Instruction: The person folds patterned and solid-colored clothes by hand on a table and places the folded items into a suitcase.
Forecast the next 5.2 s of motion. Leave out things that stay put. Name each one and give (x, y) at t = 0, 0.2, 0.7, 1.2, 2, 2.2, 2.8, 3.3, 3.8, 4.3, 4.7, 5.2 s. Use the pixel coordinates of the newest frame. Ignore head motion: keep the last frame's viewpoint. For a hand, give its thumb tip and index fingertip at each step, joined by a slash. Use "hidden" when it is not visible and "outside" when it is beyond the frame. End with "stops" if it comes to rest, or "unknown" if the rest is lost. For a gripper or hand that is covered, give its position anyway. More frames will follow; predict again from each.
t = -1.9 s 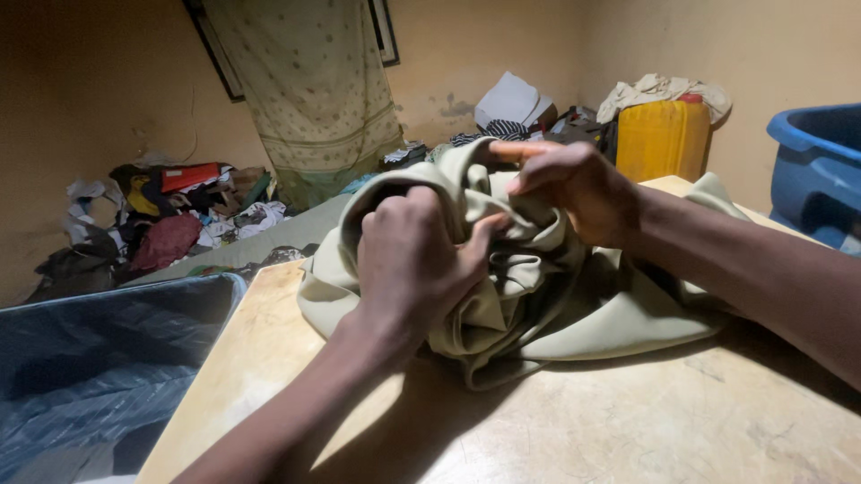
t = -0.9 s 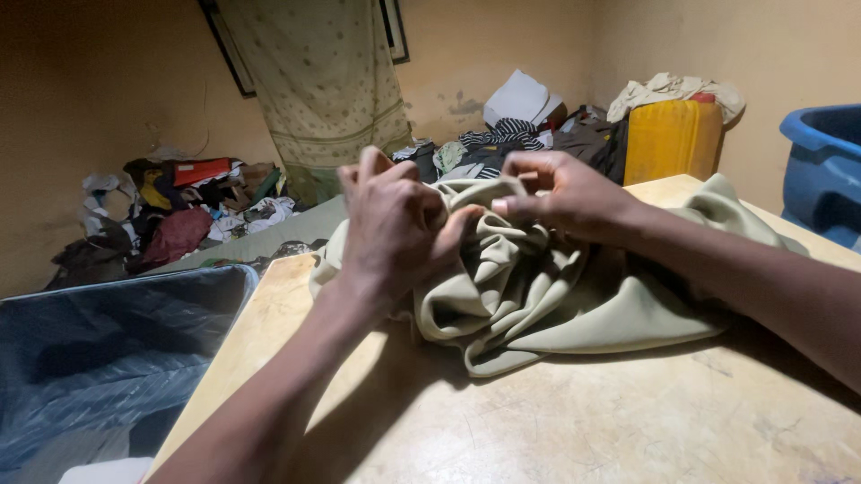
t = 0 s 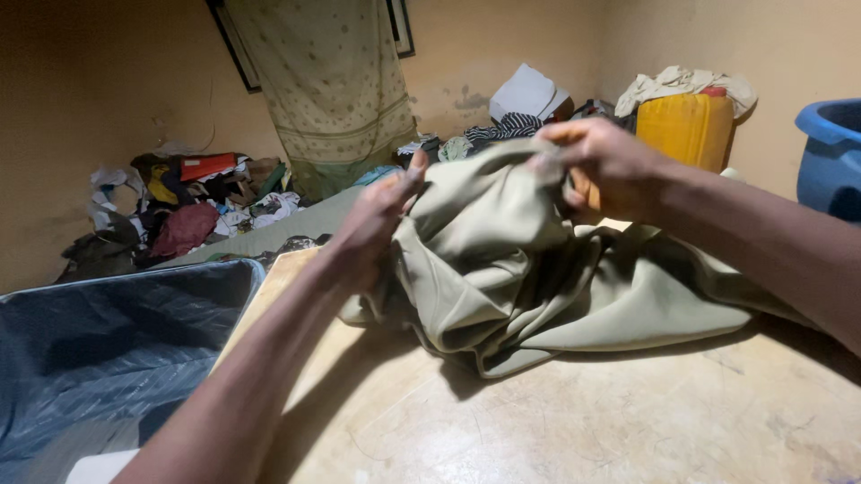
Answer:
pale olive-green garment: (525, 262) (524, 258) (492, 262) (550, 228) (504, 207) (508, 192) (561, 177) (566, 147) (570, 214) (572, 189) (553, 227) (551, 313)
left hand: (421, 156)/(438, 191) (456, 284)/(434, 224) (288, 194)/(312, 190) (351, 255)/(330, 213) (324, 166)/(333, 185) (340, 131)/(350, 138) (398, 202)/(395, 190) (412, 157)/(427, 131) (387, 273)/(384, 261) (490, 225)/(496, 227) (478, 242)/(445, 241) (379, 303)/(399, 278)
right hand: (541, 179)/(517, 185) (559, 140)/(540, 128) (550, 312)/(540, 275) (635, 202)/(643, 190) (599, 183)/(580, 166) (592, 136)/(574, 152) (651, 166)/(641, 144) (679, 105)/(640, 123) (668, 145)/(640, 144) (632, 221)/(621, 191) (629, 211)/(604, 201) (642, 252)/(604, 233)

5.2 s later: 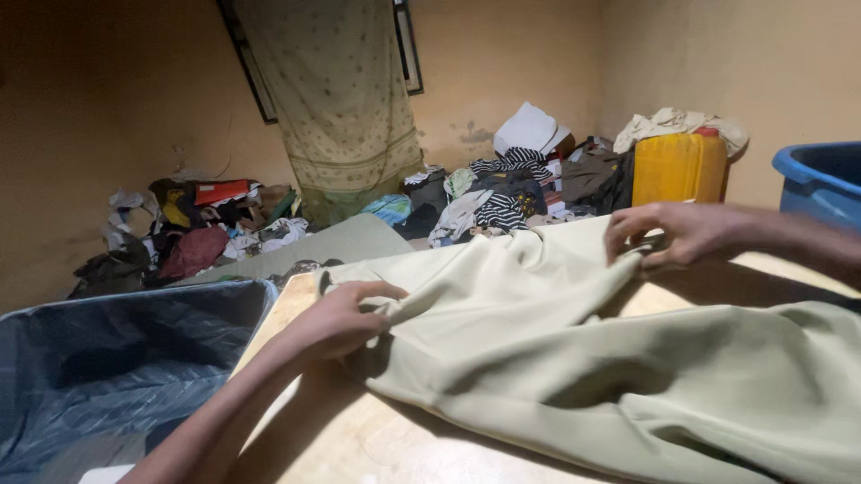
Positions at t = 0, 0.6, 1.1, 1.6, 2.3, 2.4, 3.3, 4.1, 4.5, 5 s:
pale olive-green garment: (552, 336) (507, 338) (486, 311) (440, 281) (488, 283) (489, 282) (471, 294) (442, 311) (432, 301) (429, 284)
left hand: (389, 327)/(408, 302) (322, 306)/(322, 291) (437, 298)/(430, 280) (546, 278)/(541, 289) (496, 248)/(505, 273) (498, 249)/(505, 274) (454, 268)/(454, 272) (323, 288)/(327, 274) (310, 287)/(302, 270) (285, 286)/(304, 272)
right hand: (636, 279)/(600, 261) (597, 301)/(580, 295) (698, 286)/(694, 268) (643, 222)/(645, 222) (662, 247)/(676, 242) (661, 255)/(661, 235) (712, 207)/(691, 204) (682, 216)/(693, 224) (717, 221)/(698, 225) (716, 206)/(696, 199)

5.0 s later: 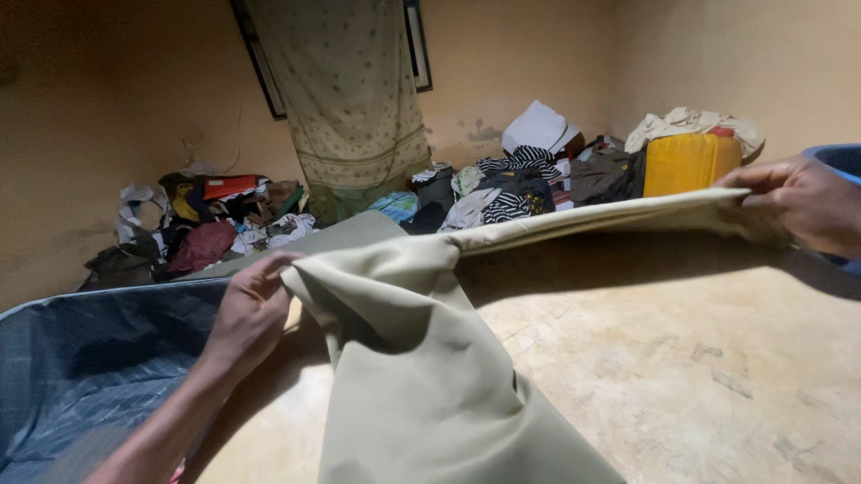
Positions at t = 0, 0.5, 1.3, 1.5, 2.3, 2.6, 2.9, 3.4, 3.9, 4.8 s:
pale olive-green garment: (437, 282) (486, 310) (505, 312) (512, 329) (515, 312) (509, 306) (486, 316) (435, 327) (494, 328) (458, 341)
left hand: (293, 279)/(312, 266) (287, 277)/(312, 275) (326, 312)/(329, 297) (315, 327)/(313, 331) (305, 303)/(293, 302) (314, 313)/(294, 296) (319, 278)/(312, 295) (323, 289)/(325, 291) (352, 301)/(312, 311) (322, 285)/(324, 284)
right hand: (734, 211)/(714, 204) (752, 214)/(744, 213) (680, 246)/(677, 250) (707, 263)/(715, 261) (665, 240)/(706, 243) (653, 237)/(687, 237) (494, 307)/(506, 304) (459, 345)/(474, 340) (467, 293)/(452, 280) (449, 324)/(436, 315)

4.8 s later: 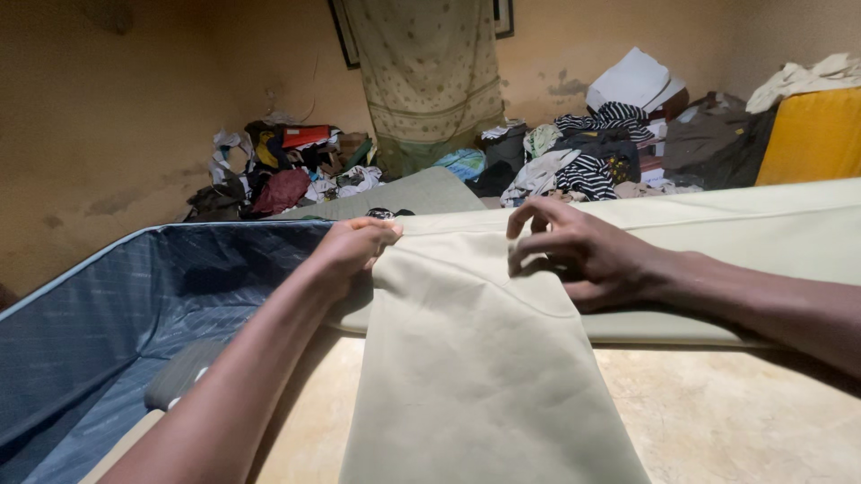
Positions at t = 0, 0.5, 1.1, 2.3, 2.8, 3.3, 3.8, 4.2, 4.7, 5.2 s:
pale olive-green garment: (538, 302) (592, 267) (634, 306) (658, 228) (652, 228) (621, 291) (622, 291) (641, 276) (664, 279) (662, 318)
left hand: (398, 233)/(400, 233) (391, 262)/(411, 221) (361, 200)/(408, 225) (403, 249)/(406, 274) (396, 246)/(398, 270) (405, 247)/(373, 265) (384, 249)/(377, 223) (502, 246)/(487, 236) (475, 243)/(467, 244) (463, 288)/(444, 293)
right hand: (534, 283)/(521, 272) (508, 414)/(475, 397) (516, 219)/(507, 230) (544, 260)/(544, 238) (543, 278)/(531, 239) (529, 232)/(570, 251) (541, 239)/(563, 232) (634, 233)/(638, 220) (757, 233)/(763, 206) (800, 276)/(810, 248)

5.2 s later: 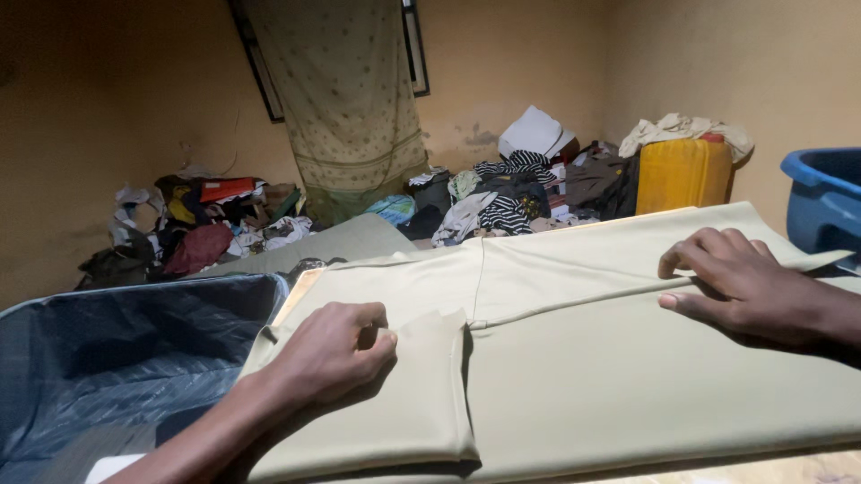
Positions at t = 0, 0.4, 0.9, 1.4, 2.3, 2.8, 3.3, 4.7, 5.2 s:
pale olive-green garment: (565, 350) (561, 349) (549, 349) (540, 290) (534, 289) (479, 299) (565, 265) (507, 303) (532, 273)
left hand: (388, 341)/(370, 348) (360, 270)/(335, 283) (326, 250)/(338, 256) (290, 249)/(293, 242) (299, 326)/(300, 347) (277, 348)/(269, 364) (270, 334)/(248, 341) (383, 346)/(347, 287) (262, 257)/(286, 279)
right hand: (663, 302)/(668, 278) (681, 235)/(673, 217) (693, 213)/(698, 213) (712, 181)/(720, 181) (697, 277)/(664, 263) (518, 336)/(515, 326) (444, 327)/(469, 327) (401, 238)/(402, 232) (416, 334)/(392, 318)

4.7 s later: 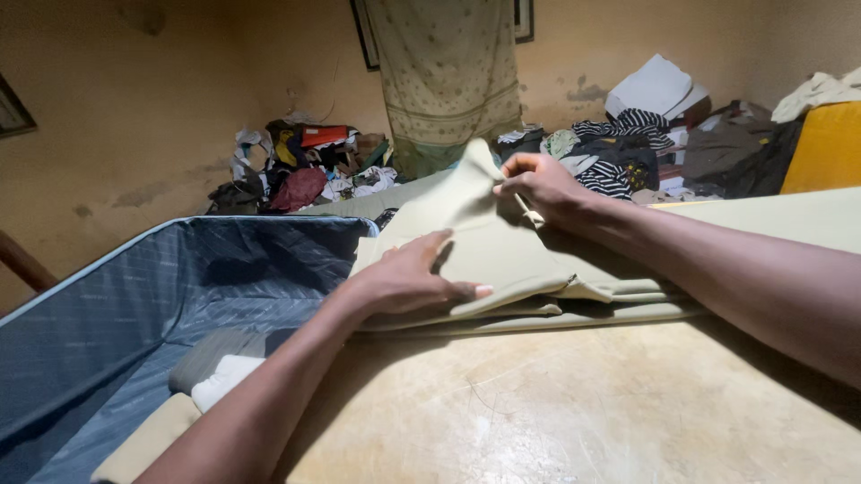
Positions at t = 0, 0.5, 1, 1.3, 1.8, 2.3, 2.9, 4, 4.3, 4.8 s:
pale olive-green garment: (619, 269) (663, 236) (676, 240) (692, 237) (682, 237) (689, 234) (659, 253) (729, 244) (737, 248) (718, 244)
left hand: (483, 293)/(447, 233) (373, 194)/(389, 220) (385, 197)/(399, 227) (395, 220)/(397, 233) (409, 259)/(407, 251) (404, 281)/(364, 288) (417, 226)/(427, 236) (526, 234)/(541, 234) (548, 237)/(559, 229) (546, 237)/(549, 235)
right hand: (503, 189)/(505, 183) (521, 286)/(498, 267) (547, 293)/(505, 299) (574, 246)/(550, 248) (552, 260)/(540, 250) (495, 273)/(518, 262) (461, 311)/(441, 258) (554, 319)/(552, 271) (526, 349)/(573, 294) (508, 301)/(511, 249)

